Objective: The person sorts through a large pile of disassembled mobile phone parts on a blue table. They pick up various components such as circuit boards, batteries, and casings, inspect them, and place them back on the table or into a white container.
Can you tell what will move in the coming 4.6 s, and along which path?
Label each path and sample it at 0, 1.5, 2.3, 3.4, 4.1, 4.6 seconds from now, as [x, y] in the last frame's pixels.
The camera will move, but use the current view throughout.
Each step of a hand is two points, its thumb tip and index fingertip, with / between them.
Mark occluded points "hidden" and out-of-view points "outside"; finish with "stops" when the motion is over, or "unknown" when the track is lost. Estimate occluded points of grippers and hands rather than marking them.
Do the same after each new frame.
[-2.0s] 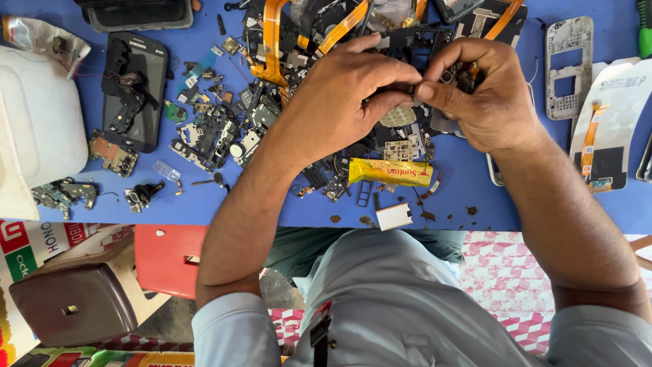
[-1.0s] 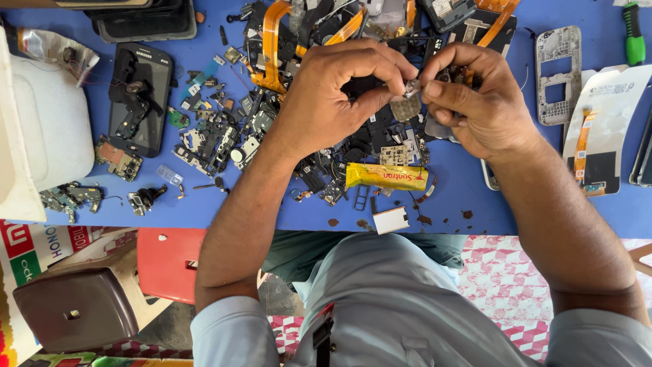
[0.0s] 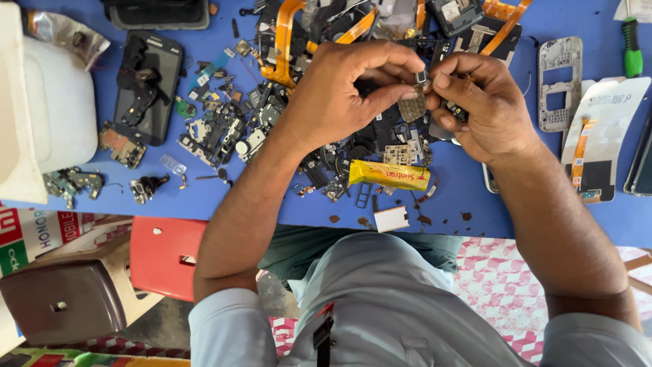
handful of small dark phone components: [457, 102] [460, 80] [471, 89] [497, 78] [493, 89] [496, 82]
small beige keypad dome sheet: [412, 106] [394, 97] [394, 97] [394, 97] [343, 122] hidden
tiny square black and silver module: [421, 77] [116, 191] hidden hidden hidden hidden
left hand: [412, 90]/[418, 62] [120, 196]/[102, 196] [336, 162]/[327, 140] [401, 139]/[415, 112] [322, 126]/[322, 121] [305, 95]/[299, 74]
right hand: [443, 78]/[436, 85] [454, 48]/[449, 68] [468, 53]/[463, 70] [498, 43]/[492, 59] [489, 52]/[486, 70] [492, 55]/[495, 74]

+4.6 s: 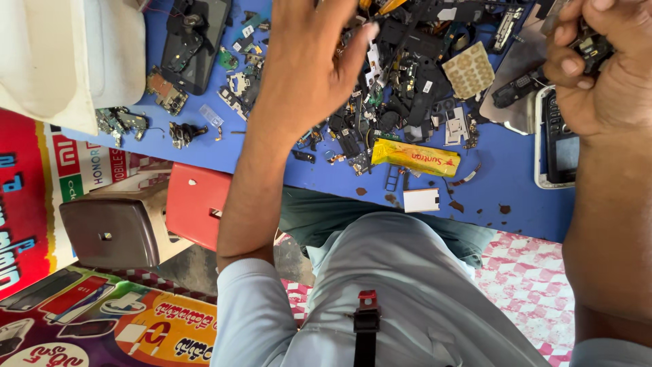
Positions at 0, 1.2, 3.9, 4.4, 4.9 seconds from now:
handful of small dark phone components: [592, 47] [577, 60] [563, 74] stops
left hand: [366, 39]/[365, 12] outside [371, 10]/outside [382, 72]/[374, 40] [377, 70]/[378, 48]
right hand: [594, 12]/[593, 37] [583, 11]/[581, 33] [562, 32]/[552, 60] stops

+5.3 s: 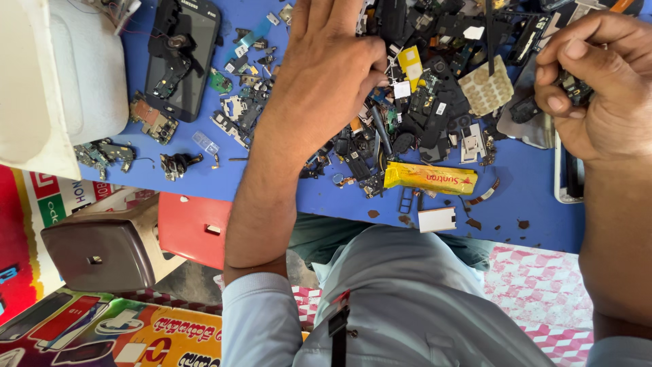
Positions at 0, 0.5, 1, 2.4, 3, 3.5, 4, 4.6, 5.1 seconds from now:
handful of small dark phone components: [576, 88] [577, 88] [576, 89] [574, 91] [573, 90] [567, 87] [569, 92] [535, 104] [537, 112]
left hand: [379, 81]/[372, 68] [374, 78]/[385, 61] [386, 87]/[387, 63] [399, 97]/[387, 60] [406, 81]/[422, 55] [371, 38]/[375, 40] [391, 91]/[393, 63] [427, 99]/[423, 81] [402, 92]/[396, 73]
right hand: [572, 42]/[557, 69] [574, 43]/[559, 69] [572, 46]/[557, 69] [571, 46]/[554, 69] [571, 43]/[554, 65] [565, 40]/[550, 62] [568, 46]/[557, 62] [538, 59]/[516, 86] [543, 105]/[520, 99]

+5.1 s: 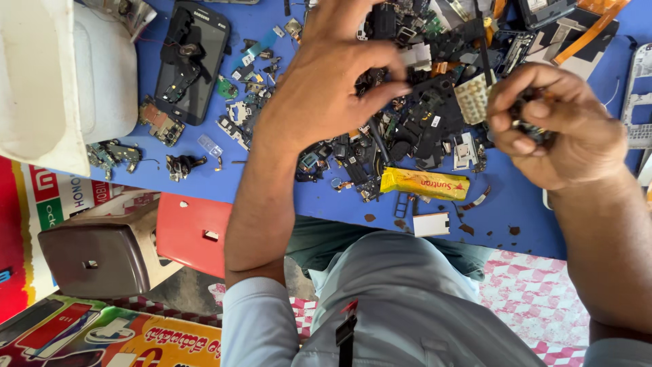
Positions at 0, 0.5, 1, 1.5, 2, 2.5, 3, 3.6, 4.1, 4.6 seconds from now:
handful of small dark phone components: [532, 117] [569, 99] [559, 111] [473, 112] [429, 125] [522, 62] [521, 45] hidden hidden hidden
tiny dark camera module: hidden hidden [424, 104] [432, 111] [346, 123] [462, 75] [466, 57] [357, 95] [179, 147] hidden
left hand: [403, 97]/[396, 79] [396, 86]/[392, 83] [415, 111]/[411, 101] [415, 117]/[425, 100] [326, 114]/[321, 103] [442, 95]/[456, 61] [458, 72]/[464, 43] [357, 99]/[342, 97] [180, 153]/[165, 147] [193, 139]/[171, 130]
right hand: [538, 111]/[515, 105] [569, 90]/[553, 82] [549, 102]/[541, 103] [434, 128]/[429, 112] [396, 148]/[384, 140] [476, 78]/[468, 78] [479, 63]/[467, 54] [545, 50]/[543, 52] [548, 62]/[542, 78] [607, 15]/[593, 49]

